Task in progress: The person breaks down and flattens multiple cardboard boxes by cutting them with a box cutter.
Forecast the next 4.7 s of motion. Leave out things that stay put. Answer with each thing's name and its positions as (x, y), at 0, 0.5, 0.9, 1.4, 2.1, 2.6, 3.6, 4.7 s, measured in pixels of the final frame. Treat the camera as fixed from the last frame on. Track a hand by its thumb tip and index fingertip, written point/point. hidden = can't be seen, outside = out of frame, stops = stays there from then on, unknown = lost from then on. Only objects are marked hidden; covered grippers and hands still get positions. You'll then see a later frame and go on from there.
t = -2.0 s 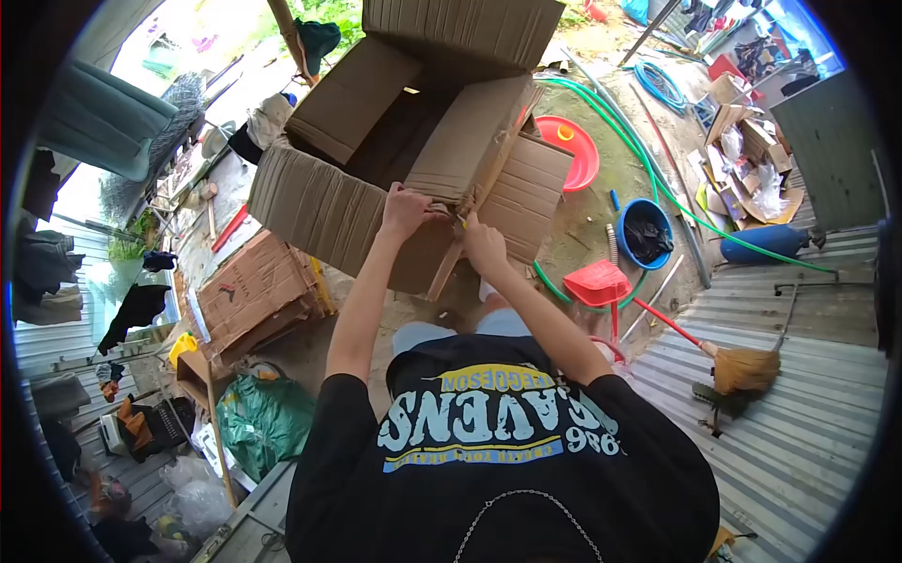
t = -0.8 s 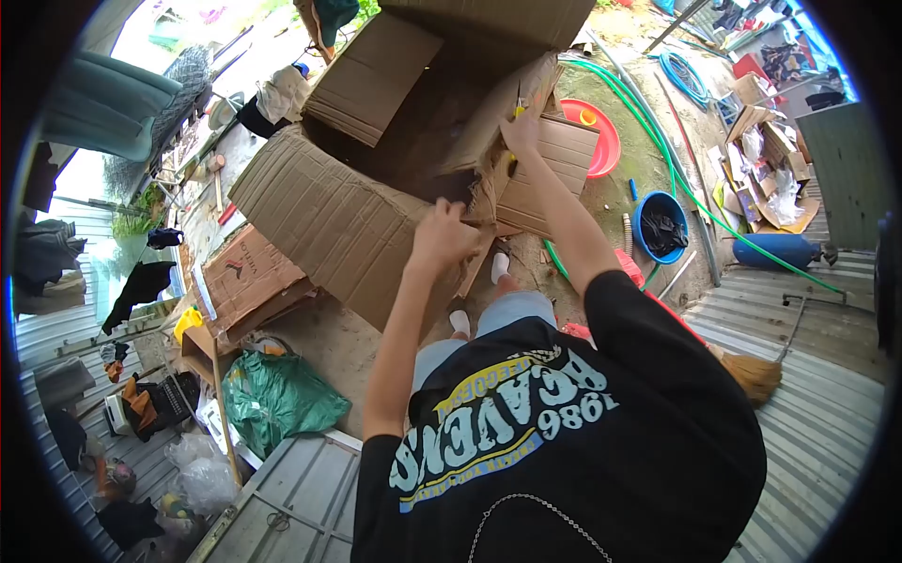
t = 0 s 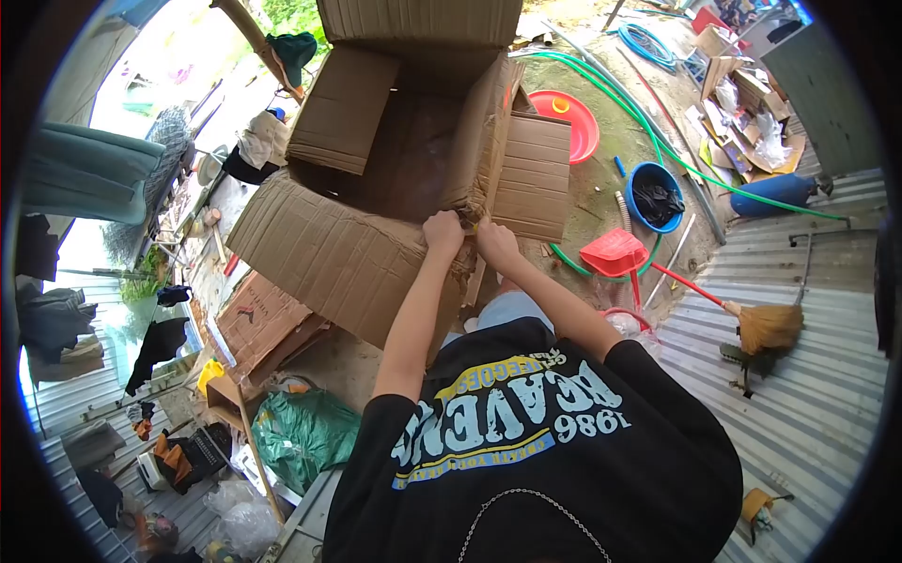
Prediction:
brown taped cardboard box: (395, 176) (393, 182) (398, 188) (397, 193) (375, 183) (352, 175) (334, 160) (368, 168)
yellow box cutter: (483, 222) (475, 234) (494, 239) (496, 250) (523, 245) (459, 152) (480, 162) (339, 151)
left hand: (458, 225)/(453, 224) (452, 235)/(452, 233) (458, 244)/(457, 244) (466, 249)/(463, 248) (352, 332)/(355, 334) (316, 361)/(325, 353) (279, 193)/(257, 180) (280, 279)/(270, 261)
right hand: (484, 235)/(489, 230) (482, 239)/(485, 236) (493, 249)/(497, 243) (502, 257)/(504, 249) (524, 252)/(525, 244) (453, 152)/(456, 145) (469, 169)/(480, 167) (339, 151)/(346, 144)

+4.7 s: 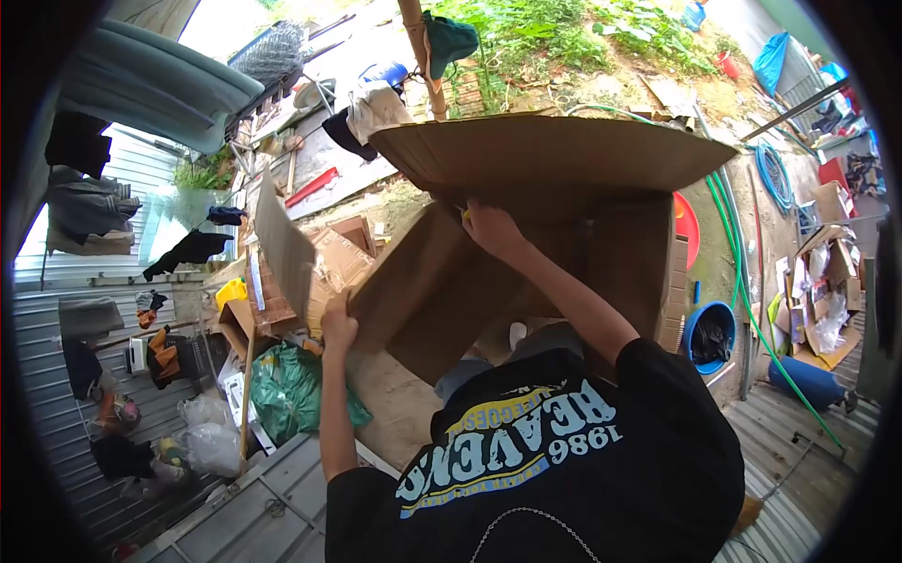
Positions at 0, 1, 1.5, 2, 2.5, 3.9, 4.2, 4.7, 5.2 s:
brown taped cardboard box: (486, 246) (501, 272) (500, 268) (505, 264) (510, 264) (498, 324) (474, 346) (407, 420) (448, 406)
yellow box cutter: (465, 214) hidden hidden hidden hidden (533, 233) (496, 235) (440, 325) (473, 383)
left hand: (350, 310)/(347, 287) (416, 268)/(397, 250) (406, 274)/(396, 257) (403, 263)/(405, 246) (412, 271)/(413, 254) (394, 485)/(387, 465) (364, 510)/(357, 492) (375, 485)/(375, 463) (422, 357)/(424, 349)
right hand: (465, 215)/(475, 208) (465, 251)/(461, 242) (455, 255)/(452, 242) (461, 245)/(459, 242) (460, 249)/(456, 245) (498, 225)/(498, 216) (493, 241)/(496, 229) (458, 329)/(462, 313) (482, 376)/(495, 367)

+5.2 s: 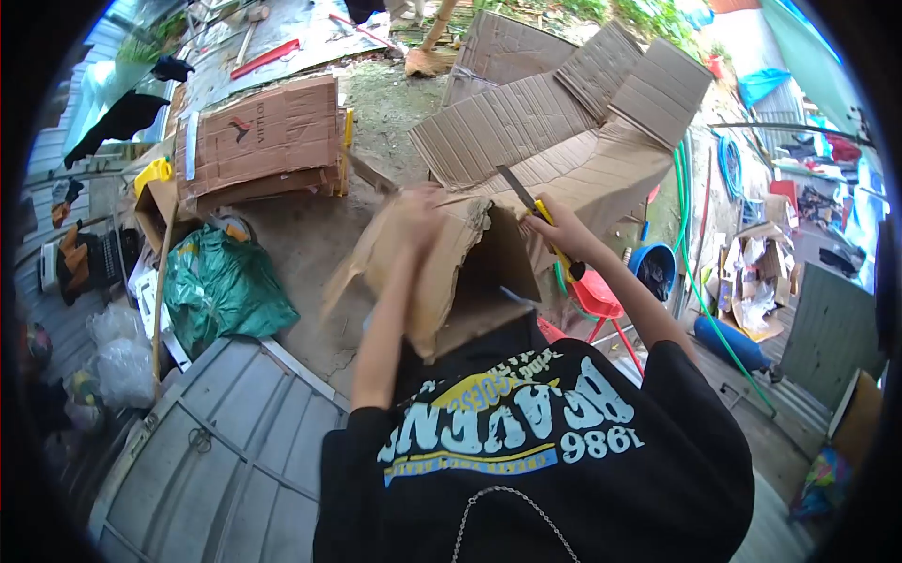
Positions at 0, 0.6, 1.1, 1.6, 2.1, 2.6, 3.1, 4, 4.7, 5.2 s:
brown taped cardboard box: (458, 267) (464, 260) (458, 264) (437, 266) (429, 270) (413, 278) (361, 280) (416, 207) (502, 55) outside
yellow box cutter: (544, 214) (535, 235) (517, 244) (537, 223) (553, 205) (567, 189) (540, 153) stops
left hand: (436, 200)/(435, 193) (484, 215)/(472, 203) (470, 230)/(463, 224) (470, 235)/(467, 235) (467, 234)/(465, 236) (356, 236)/(361, 235) (224, 284)/(223, 278) (292, 287)/(305, 269) unknown
right hand: (528, 220)/(536, 216) (533, 238)/(545, 229) (523, 259)/(533, 250) (492, 247)/(497, 239) (512, 260)/(516, 255) (553, 189)/(561, 187) (449, 241)/(441, 234) (471, 179)/(460, 167) unknown

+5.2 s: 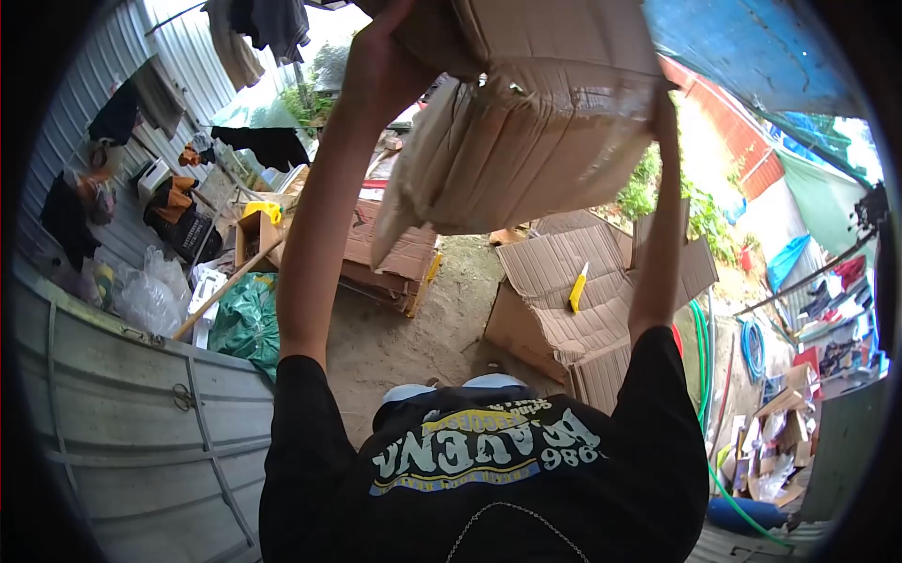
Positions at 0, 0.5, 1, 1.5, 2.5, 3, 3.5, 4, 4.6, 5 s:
brown taped cardboard box: (521, 120) (465, 140) (405, 229) (346, 247) (369, 201) (455, 317) (401, 215) (533, 132) (558, 288) (563, 264)
left hand: outside (225, 65)/(245, 48) (204, 141)/(212, 128) (226, 157)/(242, 148) (301, 220)/(316, 209) (520, 403)/(541, 345) (356, 270)/(357, 273) (278, 52)/(285, 49) (522, 214)/(511, 211) (527, 186)/(524, 187)
right hand: (657, 92)/(651, 90) (609, 196)/(592, 179) (520, 340)/(510, 320) (510, 267)/(504, 273) (512, 170)/(526, 165) (492, 239)/(475, 238) (496, 236)/(504, 231) (666, 204)/(656, 204) (622, 341)/(626, 342) (625, 344)/(624, 346)

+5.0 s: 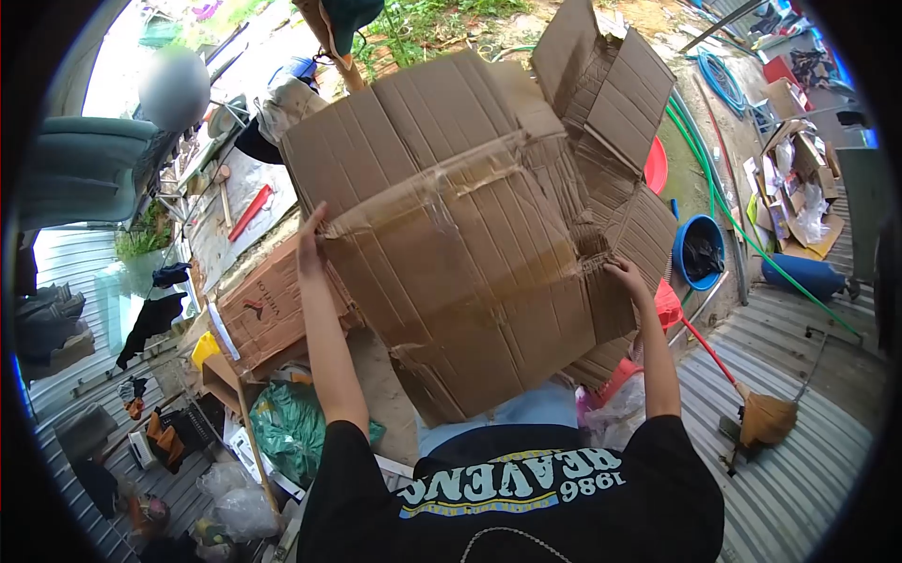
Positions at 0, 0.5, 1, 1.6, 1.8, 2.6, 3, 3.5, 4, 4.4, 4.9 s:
brown taped cardboard box: (458, 246) (472, 250) (471, 254) (494, 243) (496, 251) (444, 247) (444, 232) (449, 216) (447, 249) (446, 265) (237, 413)
left hand: (321, 205)/(323, 196) (497, 239)/(502, 213) (494, 251)/(534, 223) (414, 275)/(405, 217) (503, 245)/(502, 209) (485, 257)/(489, 234) (471, 182)/(463, 160) (494, 166)/(499, 146) (481, 209)/(506, 191) (457, 215)/(476, 202) (267, 455)/(273, 446)
right hand: (605, 264)/(605, 253) (589, 263)/(590, 250) (589, 230)/(579, 234) (578, 229)/(567, 227) (584, 227)/(574, 222) (491, 245)/(496, 222) (481, 251)/(487, 227) (485, 257)/(489, 229) (483, 262)/(487, 232) (503, 305)/(511, 284) (391, 416)/(365, 398)

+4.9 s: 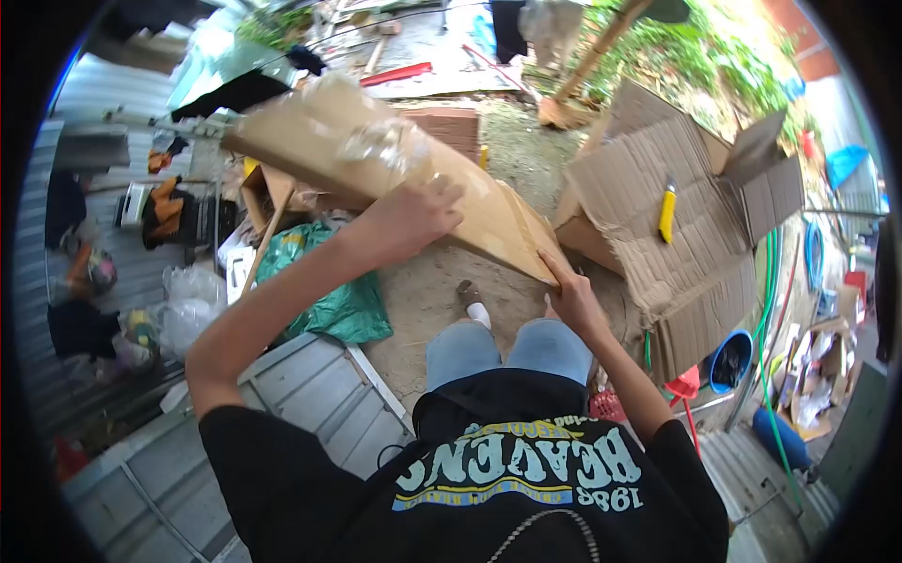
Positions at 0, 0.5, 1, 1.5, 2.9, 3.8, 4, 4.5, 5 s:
brown taped cardboard box: (402, 169) (347, 233) (360, 130) (383, 162) (385, 167) (382, 159) stops
left hand: (424, 229)/(444, 222) (285, 267)/(301, 243) (320, 164)/(329, 150) (347, 196)/(350, 178) (347, 188)/(345, 159) (342, 183)/(341, 152) (327, 183)/(331, 168) (285, 233)/(283, 234) (440, 228)/(438, 222)
right hand: (549, 286)/(545, 252) (419, 233)/(393, 216) (391, 160)/(379, 146) (388, 182)/(388, 157) (397, 143)/(406, 124) (393, 136)/(402, 117) (399, 147)/(417, 129) (381, 357)/(387, 366) (427, 407)/(427, 408)

